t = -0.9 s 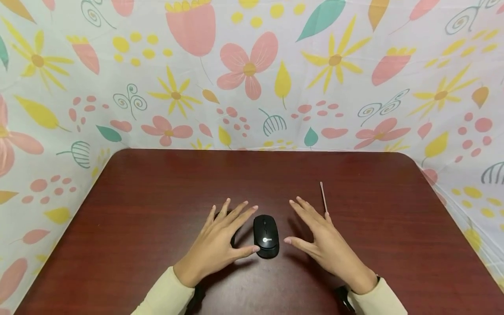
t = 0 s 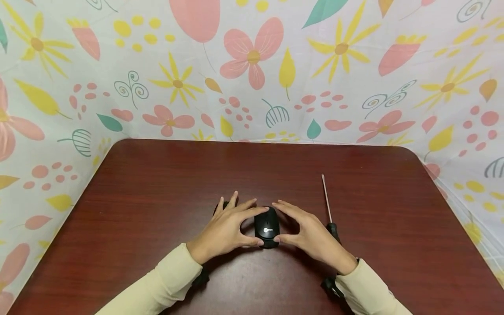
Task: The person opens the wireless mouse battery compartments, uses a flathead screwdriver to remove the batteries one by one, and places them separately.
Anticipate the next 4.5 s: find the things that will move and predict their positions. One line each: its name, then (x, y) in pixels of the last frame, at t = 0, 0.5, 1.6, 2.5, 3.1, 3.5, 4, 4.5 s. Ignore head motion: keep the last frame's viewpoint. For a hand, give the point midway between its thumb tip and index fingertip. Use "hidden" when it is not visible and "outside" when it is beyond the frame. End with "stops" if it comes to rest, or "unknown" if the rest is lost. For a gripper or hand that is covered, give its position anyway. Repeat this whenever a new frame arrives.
black wireless mouse: (267, 227) (267, 226) (266, 226) (268, 218) (269, 214) (270, 213) (272, 216) (273, 217)
left hand: (274, 226) (273, 227) (272, 228) (272, 219) (273, 207) (271, 205) (274, 200) (281, 206)
right hand: (282, 221) (278, 224) (279, 228) (284, 221) (284, 215) (286, 209) (289, 206) (289, 206)

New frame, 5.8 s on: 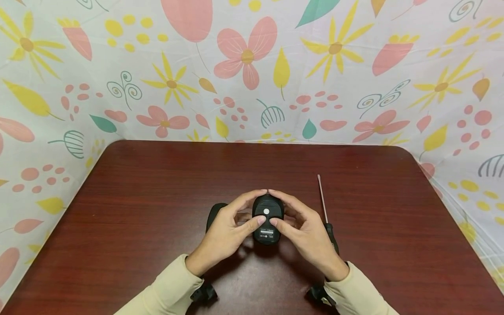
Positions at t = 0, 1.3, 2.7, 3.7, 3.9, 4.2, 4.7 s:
left hand: (275, 205) (276, 207) (277, 208) (277, 215) stops

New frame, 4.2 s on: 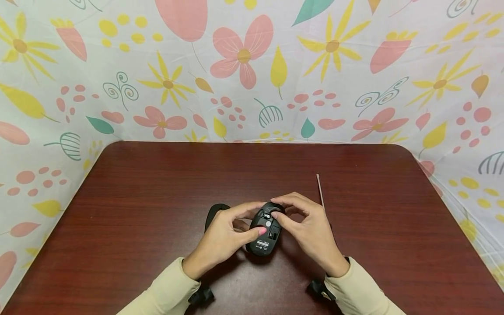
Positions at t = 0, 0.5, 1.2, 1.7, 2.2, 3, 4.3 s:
black wireless mouse: (265, 229) (262, 229) (258, 228) (255, 224) stops
black curved battery cover: (275, 207) (275, 206) (278, 203) (278, 197) (278, 187) (272, 189) (270, 188)
left hand: (276, 217) (274, 216) (269, 214) (266, 211) stops
right hand: (280, 207) (282, 206) (282, 202) (284, 191) (285, 179) (280, 181) (285, 180)

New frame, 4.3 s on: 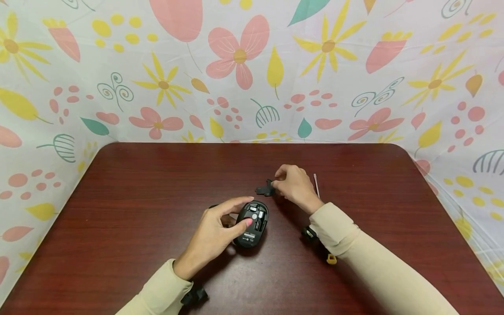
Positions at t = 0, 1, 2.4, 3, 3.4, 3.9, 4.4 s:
screwdriver with black and yellow handle: (318, 194) (318, 194) (323, 220) (329, 219) (335, 220) (336, 222) (336, 228)
right hand: (282, 180) (309, 208) (328, 224) (335, 221) (340, 219) (341, 218) (339, 226)

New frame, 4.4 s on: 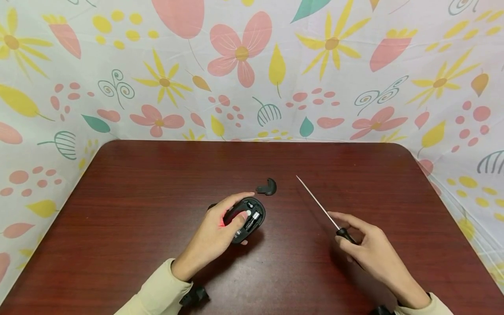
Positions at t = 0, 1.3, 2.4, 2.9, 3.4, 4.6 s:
screwdriver with black and yellow handle: (338, 228) (320, 256) (315, 257) (319, 256) stops
right hand: (341, 226) (332, 265) (323, 262) (328, 262) stops

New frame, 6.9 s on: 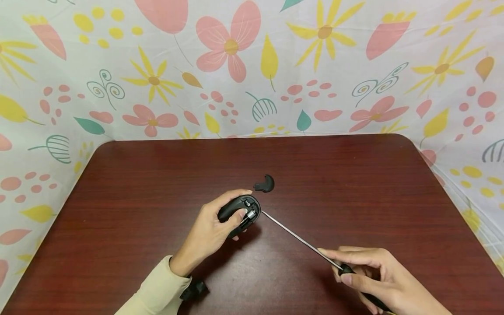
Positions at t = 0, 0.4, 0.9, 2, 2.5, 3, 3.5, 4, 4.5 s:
screwdriver with black and yellow handle: (328, 259) (331, 247) (341, 237) (365, 227) (361, 226) stops
right hand: (341, 262) (342, 251) (347, 238) (371, 231) (369, 229) (367, 228) (366, 227) (366, 226) (349, 219)

